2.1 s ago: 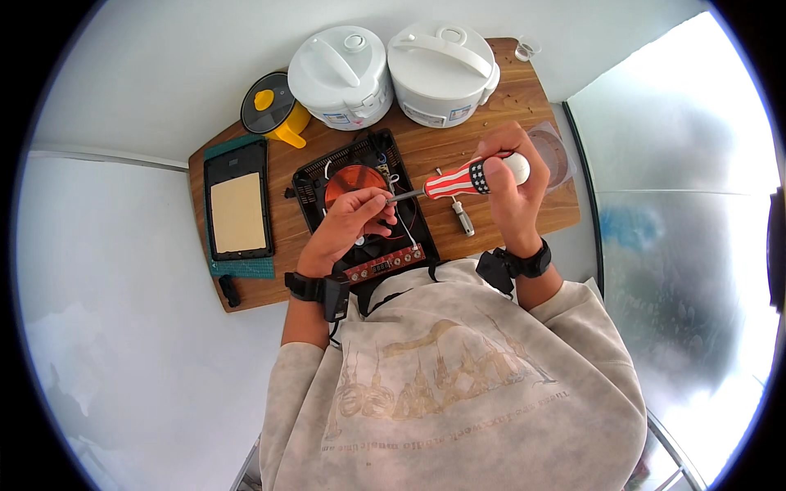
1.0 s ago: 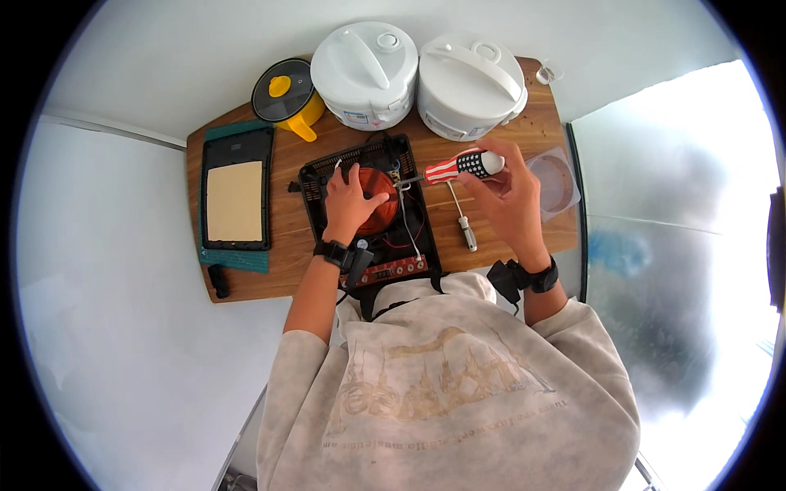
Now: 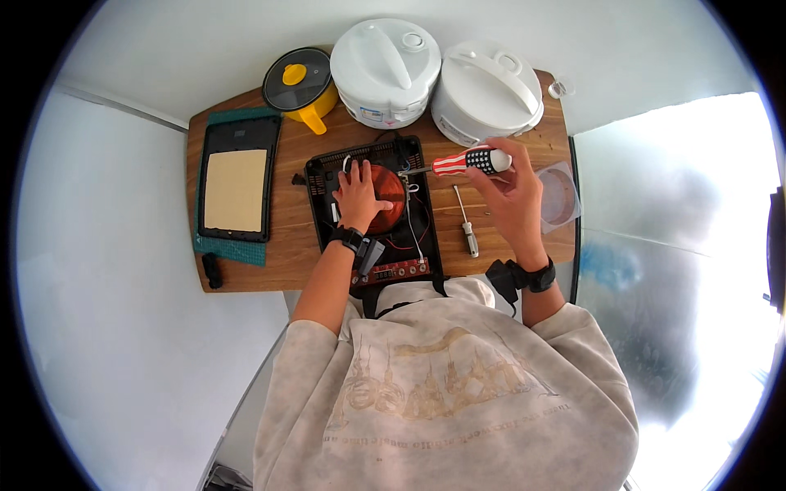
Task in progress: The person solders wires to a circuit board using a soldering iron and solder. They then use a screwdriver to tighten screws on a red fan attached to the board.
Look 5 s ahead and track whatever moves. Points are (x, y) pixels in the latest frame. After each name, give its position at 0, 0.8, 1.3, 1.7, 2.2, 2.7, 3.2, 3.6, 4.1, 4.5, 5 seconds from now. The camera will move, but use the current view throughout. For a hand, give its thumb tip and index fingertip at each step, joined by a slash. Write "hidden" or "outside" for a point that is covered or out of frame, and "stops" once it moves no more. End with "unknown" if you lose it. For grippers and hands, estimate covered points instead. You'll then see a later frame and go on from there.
stars-and-stripes handled screwdriver: (461, 162) (408, 146) (394, 147) (389, 148) (384, 150) (375, 151) (370, 155) (376, 153) (369, 155) (376, 151) (384, 149)
right hand: (469, 170)/(486, 142) (416, 151)/(417, 125) (400, 152)/(397, 127) (396, 152)/(393, 128) (390, 156)/(381, 135) (383, 156)/(370, 133) (365, 151)/(369, 126) (376, 145)/(380, 128) (368, 160)/(364, 141) (375, 142)/(379, 121) (395, 150)/(392, 130)

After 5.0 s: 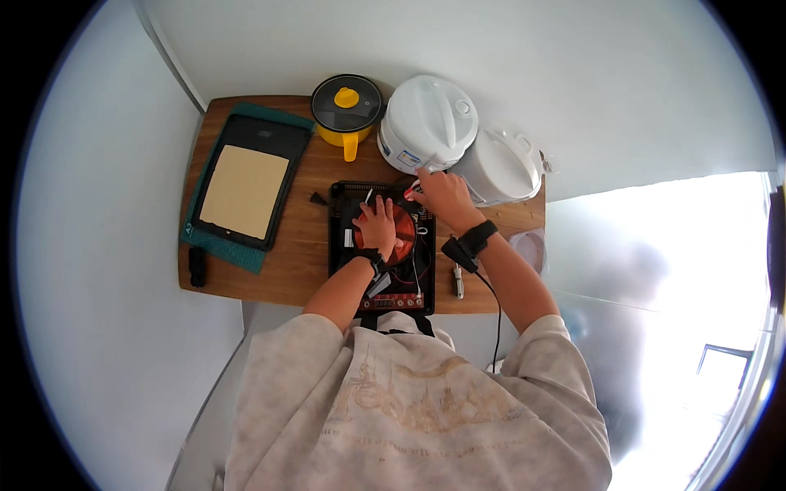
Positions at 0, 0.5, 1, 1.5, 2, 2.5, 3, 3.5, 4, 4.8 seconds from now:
right hand: (421, 194)/(423, 177) (416, 194)/(428, 178) (414, 189)/(428, 174) (412, 186)/(425, 173) (407, 196)/(420, 175) (411, 191)/(423, 174) (411, 191)/(424, 176) (402, 196)/(407, 179) (421, 194)/(431, 177) (411, 195)/(422, 176)

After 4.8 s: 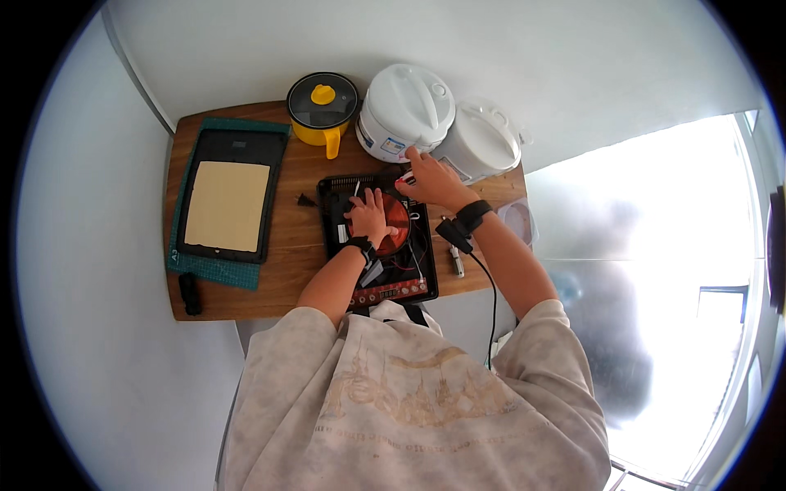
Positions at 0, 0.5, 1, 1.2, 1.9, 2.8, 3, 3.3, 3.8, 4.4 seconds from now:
stars-and-stripes handled screwdriver: (404, 180) (407, 183) (428, 189) (436, 205) (445, 222) (440, 251) (428, 255) (424, 254) (436, 218) (416, 181)
left hand: (395, 233)/(376, 190) (395, 233)/(376, 188) (389, 225)/(373, 189) (374, 201)/(371, 192) (364, 191)/(371, 189) (351, 229)/(341, 226) (347, 227)/(338, 224) (346, 225)/(338, 227) (342, 223)/(332, 214) (366, 253)/(378, 215)
right hand: (402, 181)/(410, 161) (405, 180)/(415, 165) (432, 185)/(445, 180) (447, 202)/(456, 202) (453, 217)/(462, 218) (423, 236)/(428, 225) (408, 241)/(411, 226) (405, 243)/(408, 227) (425, 215)/(435, 199) (419, 180)/(434, 166)

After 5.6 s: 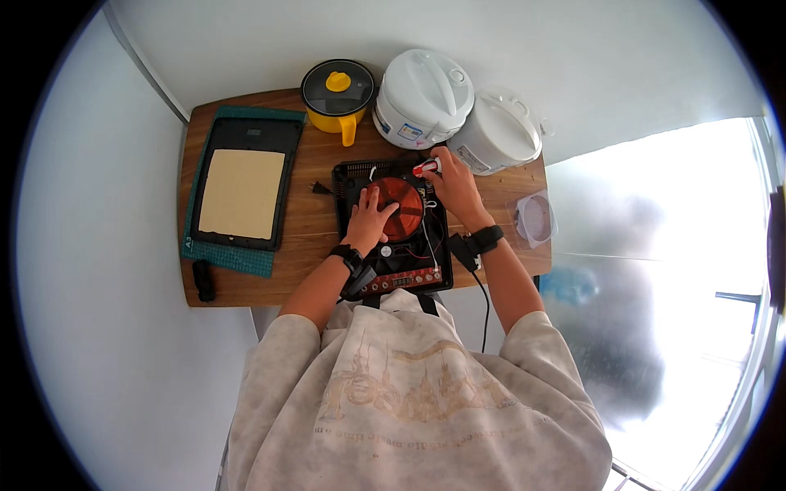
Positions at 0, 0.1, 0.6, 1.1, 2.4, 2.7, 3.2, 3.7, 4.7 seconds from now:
stars-and-stripes handled screwdriver: (422, 169) (422, 170) (419, 167) (418, 166) (415, 169) (424, 173) (419, 176) (461, 174) (478, 247)
left hand: (381, 241)/(395, 205) (381, 241)/(395, 205) (381, 240)/(396, 205) (382, 240)/(397, 205) (383, 239)/(396, 205) (383, 239)/(394, 206) (381, 241)/(393, 207) (380, 241)/(393, 206) (366, 241)/(372, 208)
right hand: (426, 172)/(434, 154) (426, 172)/(434, 156) (431, 173)/(426, 152) (414, 171)/(429, 148) (413, 163)/(433, 159) (424, 171)/(443, 166) (421, 175)/(430, 167) (469, 186)/(480, 177) (482, 261)/(486, 250)

